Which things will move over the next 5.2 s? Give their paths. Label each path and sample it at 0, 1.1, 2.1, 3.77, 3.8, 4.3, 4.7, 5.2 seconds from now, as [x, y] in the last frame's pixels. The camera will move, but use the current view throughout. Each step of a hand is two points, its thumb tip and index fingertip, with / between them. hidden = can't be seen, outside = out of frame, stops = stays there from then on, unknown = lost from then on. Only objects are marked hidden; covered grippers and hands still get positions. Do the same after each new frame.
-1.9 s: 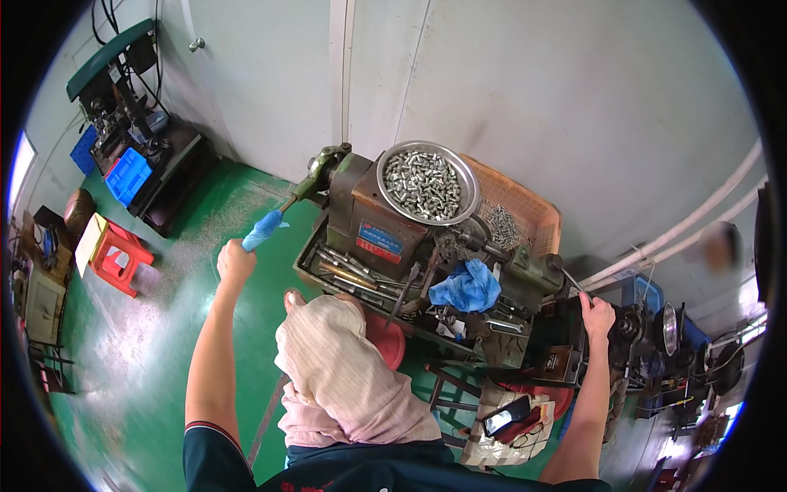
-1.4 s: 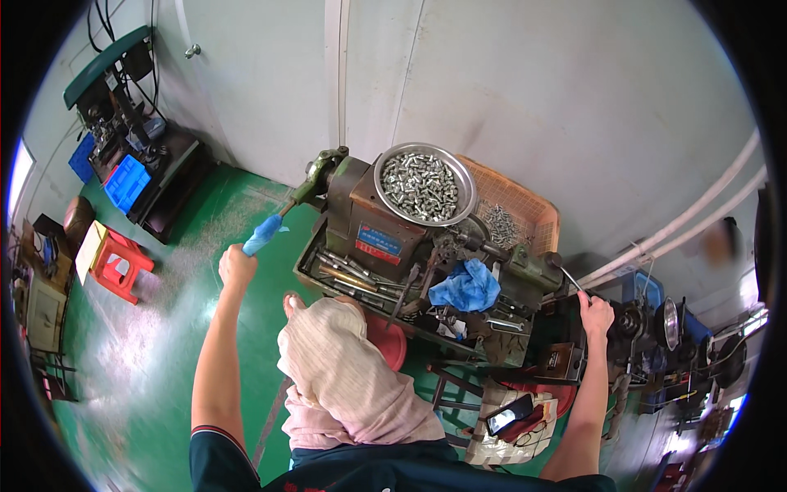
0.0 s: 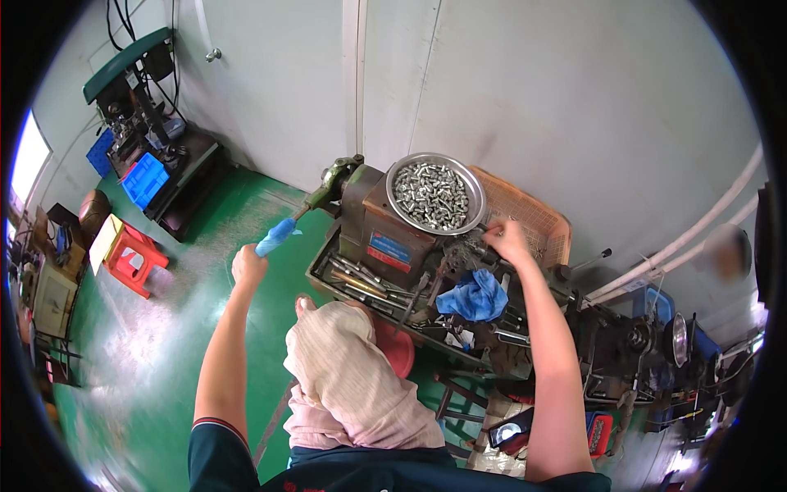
long lever with blue-wrapped handle: [288, 225] [312, 236] [313, 236] [308, 238] [308, 238] [304, 234] [290, 224] [287, 226]
thin metal lever with black knob: [590, 261] [590, 261] [590, 261] [590, 261] [590, 261] [590, 261] [590, 261] [580, 286]
left hand: [262, 253]/[260, 252] [297, 271]/[292, 271] [299, 273]/[294, 274] [296, 273]/[291, 274] [296, 273]/[291, 274] [286, 269]/[283, 269] [258, 257]/[257, 256] [261, 256]/[258, 255]
right hand: [491, 237]/[495, 229] [500, 198]/[502, 196] [463, 181]/[463, 176] [461, 239]/[462, 231] [461, 239]/[463, 231] [460, 239]/[460, 227] [519, 221]/[523, 223] [595, 293]/[604, 304]

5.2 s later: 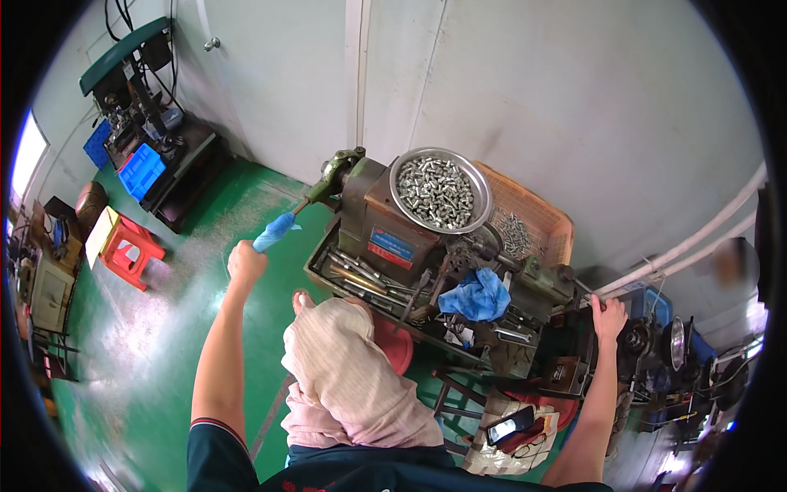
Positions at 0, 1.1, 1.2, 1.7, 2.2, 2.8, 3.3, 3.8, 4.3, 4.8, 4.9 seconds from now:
long lever with blue-wrapped handle: [287, 220] [288, 220] [289, 220] [287, 221] [286, 220] [309, 232] stops
thin metal lever with black knob: [583, 288] [580, 292] [581, 292] [580, 293] [591, 256] stops
small silver metal part: hidden hidden hidden hidden hidden hidden [467, 177] [490, 177] hidden hidden hidden
left hand: [260, 250]/[257, 250] [263, 249]/[260, 247] [263, 249]/[260, 248] [262, 248]/[259, 249] [259, 249]/[258, 248] [292, 270]/[287, 272] [291, 270]/[288, 271] [291, 270]/[288, 271] [293, 269]/[287, 270] [293, 268]/[288, 270] [284, 266]/[281, 264]
right hand: [596, 295]/[605, 306] [592, 307]/[601, 323] [591, 307]/[601, 324] [590, 307]/[599, 322] [492, 236]/[495, 230] [470, 235]/[470, 228] [472, 179]/[473, 176] [497, 181]/[497, 178] [467, 238]/[466, 232] [462, 236]/[461, 227] [462, 236]/[462, 226]

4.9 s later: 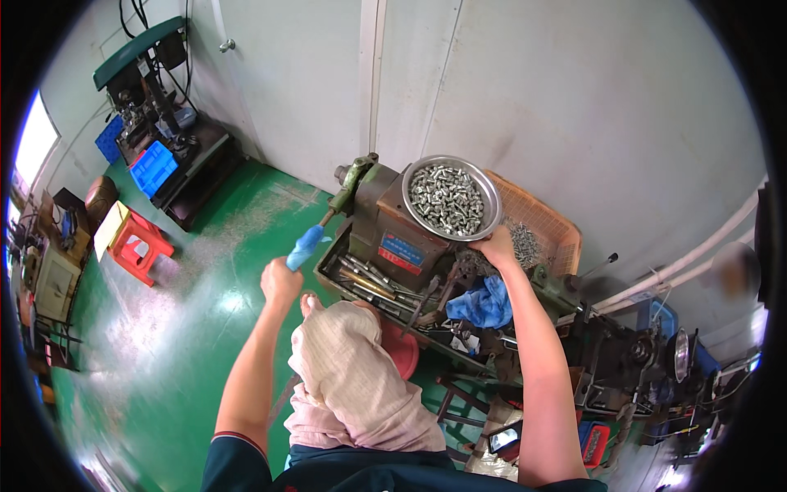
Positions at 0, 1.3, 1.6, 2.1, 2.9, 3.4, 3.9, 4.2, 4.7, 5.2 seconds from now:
long lever with blue-wrapped handle: [316, 231] [298, 222] [299, 223] [300, 222] [299, 223] [309, 229] [318, 235] stops
thin metal lever with black knob: [598, 267] [587, 302] [586, 301] [585, 301] [600, 278] stops
small silver metal part: hidden hidden hidden hidden hidden hidden hidden [476, 198] [500, 194] hidden
left hand: [294, 267]/[290, 266] [270, 252]/[268, 251] [270, 251]/[269, 250] [271, 252]/[270, 250] [271, 250]/[269, 249] [287, 263]/[281, 265] [301, 271]/[296, 273] stops
right hand: [470, 244]/[470, 233] [597, 315]/[606, 332] [597, 315]/[606, 333] [596, 316]/[605, 334] [537, 243]/[544, 237] [471, 243]/[472, 234] [512, 197]/[513, 198] [481, 197]/[481, 197] [506, 190]/[508, 189] [475, 242]/[476, 236]

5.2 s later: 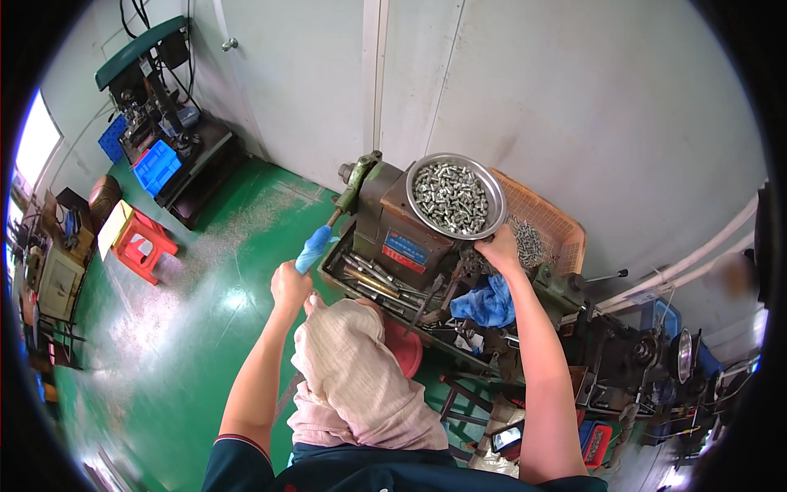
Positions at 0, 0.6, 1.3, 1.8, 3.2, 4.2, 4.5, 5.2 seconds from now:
long lever with blue-wrapped handle: [325, 231] [310, 225] [302, 220] [303, 219] [300, 221] [323, 232] stops
thin metal lever with black knob: [605, 277] [605, 277] [599, 293] [591, 302] [591, 299] [601, 265] stops
left hand: [306, 269]/[302, 271] [284, 259]/[283, 256] [273, 252]/[272, 249] [276, 249]/[273, 249] [275, 249]/[272, 248] [306, 268]/[300, 272] stops
right hand: [480, 240]/[481, 234] [476, 240]/[479, 230] [609, 295]/[617, 301] [602, 317]/[611, 335] [604, 313]/[614, 321] [478, 240]/[478, 232] [522, 195]/[523, 194] [491, 192]/[490, 187]

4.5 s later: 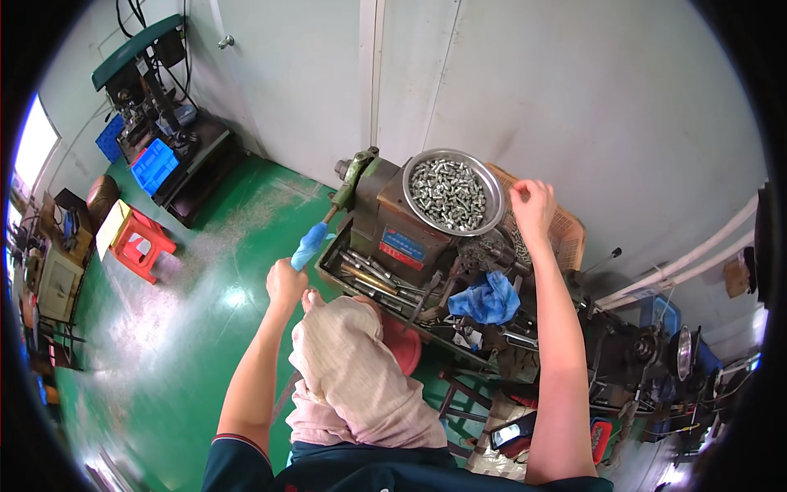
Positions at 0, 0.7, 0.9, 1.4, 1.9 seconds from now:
small silver metal part: hidden [482, 184] [506, 186] hidden hidden
right hand: [520, 191]/[522, 190] [489, 188]/[488, 183] [513, 190]/[512, 184] [479, 240]/[478, 234] [473, 238]/[475, 226]

